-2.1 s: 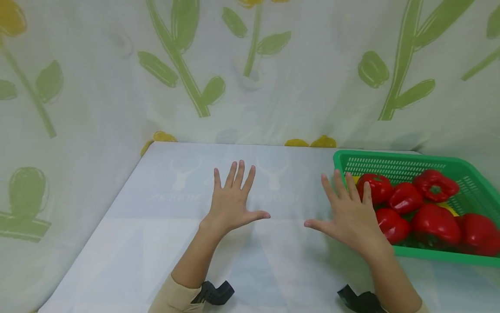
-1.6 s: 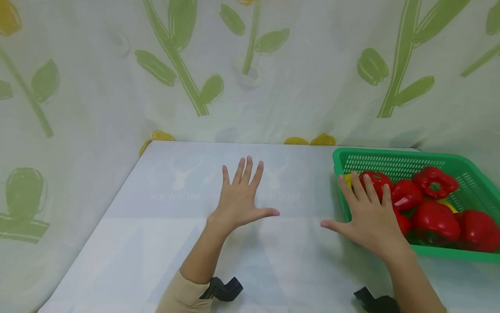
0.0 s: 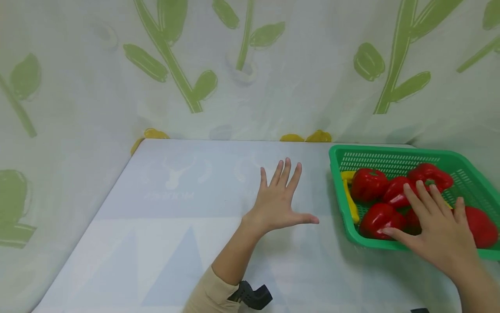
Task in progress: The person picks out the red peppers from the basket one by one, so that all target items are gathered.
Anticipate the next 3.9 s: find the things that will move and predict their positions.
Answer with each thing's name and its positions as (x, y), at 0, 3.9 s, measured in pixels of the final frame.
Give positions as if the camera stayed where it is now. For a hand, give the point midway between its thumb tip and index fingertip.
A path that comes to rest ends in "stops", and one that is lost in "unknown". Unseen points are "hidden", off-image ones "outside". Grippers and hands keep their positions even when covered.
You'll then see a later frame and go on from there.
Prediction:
left hand: (308, 192) (357, 212)

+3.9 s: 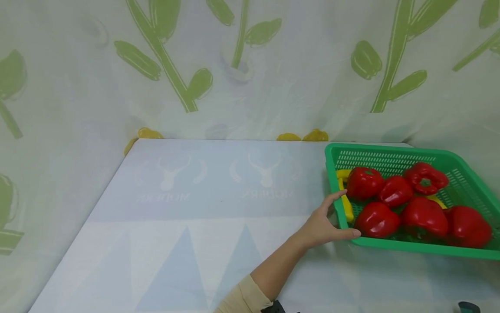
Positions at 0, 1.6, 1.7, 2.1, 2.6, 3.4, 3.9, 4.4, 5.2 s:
green plastic basket: (415, 199) (393, 197) (392, 197) (391, 196) (389, 195) (388, 196) (386, 195) (383, 195) (381, 196)
left hand: (352, 211) (323, 203) (323, 203) (321, 203) (320, 202) (318, 202) (318, 202) (314, 201) (311, 200)

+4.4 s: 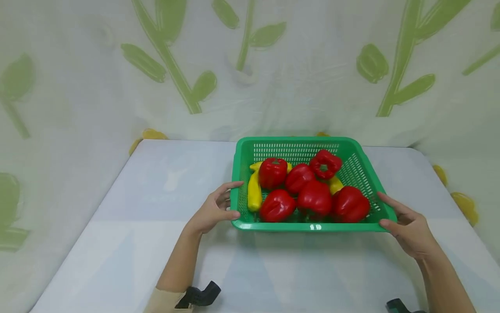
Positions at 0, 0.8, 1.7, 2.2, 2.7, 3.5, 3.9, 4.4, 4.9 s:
left hand: (241, 199) (239, 198) (225, 185) (225, 173) (238, 161) (271, 156) (273, 165) (274, 172) (276, 168)

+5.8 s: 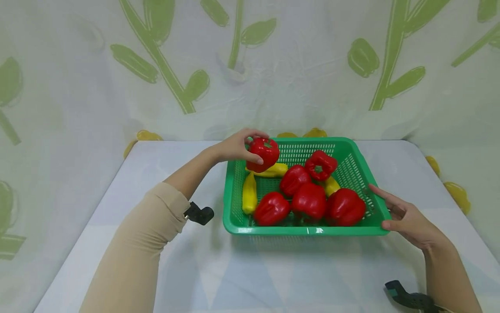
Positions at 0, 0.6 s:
red bell pepper: (263, 154) (247, 143)
left hand: (264, 150) (246, 139)

